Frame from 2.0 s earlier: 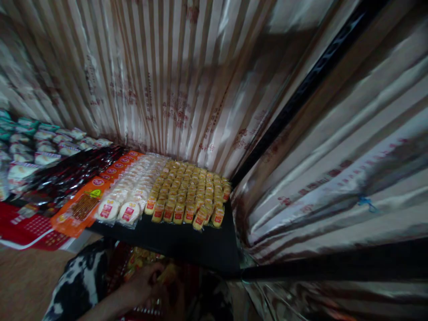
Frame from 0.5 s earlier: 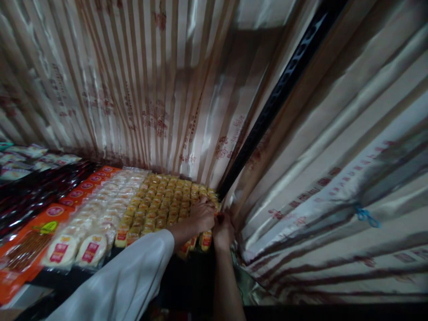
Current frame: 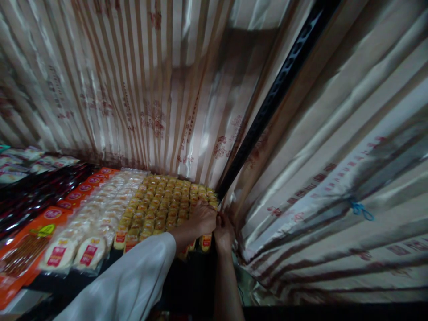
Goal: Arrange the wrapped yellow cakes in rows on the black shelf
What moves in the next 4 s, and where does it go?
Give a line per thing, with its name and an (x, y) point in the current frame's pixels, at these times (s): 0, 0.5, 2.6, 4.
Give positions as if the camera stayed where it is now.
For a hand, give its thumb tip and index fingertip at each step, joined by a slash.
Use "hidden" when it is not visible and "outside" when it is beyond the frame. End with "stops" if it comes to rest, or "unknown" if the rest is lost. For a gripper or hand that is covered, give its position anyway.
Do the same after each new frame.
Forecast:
wrapped yellow cake: (218, 218) (217, 221) (211, 212) (211, 212)
left hand: (216, 220)/(218, 225) (216, 221)/(216, 226) outside outside/(163, 313)
right hand: (219, 217)/(216, 214) (217, 220)/(211, 221) (148, 320)/(146, 312) unknown

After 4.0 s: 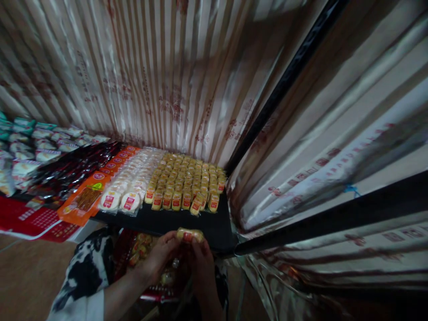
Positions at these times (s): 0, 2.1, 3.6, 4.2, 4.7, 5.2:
wrapped yellow cake: (189, 236) hidden (221, 192) stops
wrapped yellow cake: hidden hidden hidden hidden (165, 257) (175, 242)
left hand: (185, 238)/(186, 236) (217, 203)/(222, 205) unknown

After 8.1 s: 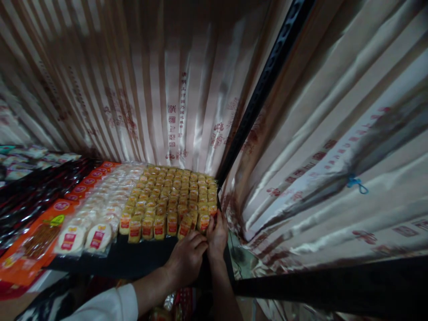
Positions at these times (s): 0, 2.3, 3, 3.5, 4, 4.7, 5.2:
wrapped yellow cake: hidden hidden (150, 304) (201, 258) (224, 232) (216, 217) (214, 219)
left hand: (200, 253)/(210, 249) (138, 311)/(147, 298) (138, 308)/(147, 288) (193, 259)/(199, 245) (222, 236)/(227, 235) (214, 222)/(213, 209) (208, 243)/(209, 236)

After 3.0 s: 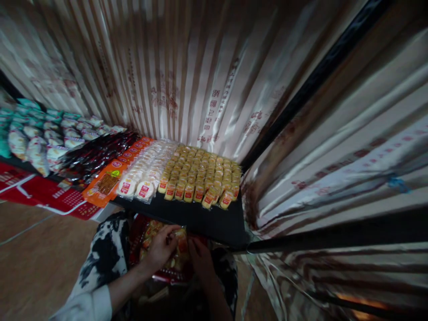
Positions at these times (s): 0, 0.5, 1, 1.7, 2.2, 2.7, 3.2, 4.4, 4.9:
wrapped yellow cake: (182, 240) (224, 221) (245, 208) (238, 197) (236, 198) stops
left hand: (177, 237)/(181, 229) (220, 217)/(225, 209) (244, 209)/(249, 210) (237, 198)/(238, 188) (229, 213)/(231, 209) (224, 215)/(227, 210) (225, 215)/(228, 209) unknown
right hand: (189, 239)/(182, 240) (220, 229)/(231, 221) (234, 221)/(244, 212) (231, 212)/(236, 202) (231, 213)/(237, 202) (232, 212)/(233, 200) (232, 212)/(233, 200) (173, 244)/(169, 243) unknown

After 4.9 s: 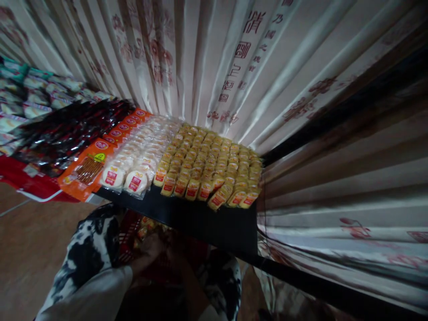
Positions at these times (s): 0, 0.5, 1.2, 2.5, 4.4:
wrapped yellow cake: hidden (167, 239) (184, 252) (225, 218) (224, 201)
wrapped yellow cake: (217, 201) (217, 201) (217, 201) (218, 198) (212, 192)

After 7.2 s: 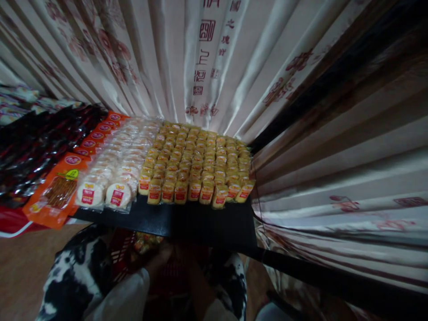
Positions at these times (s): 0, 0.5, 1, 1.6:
wrapped yellow cake: hidden hidden (169, 248) (182, 263)

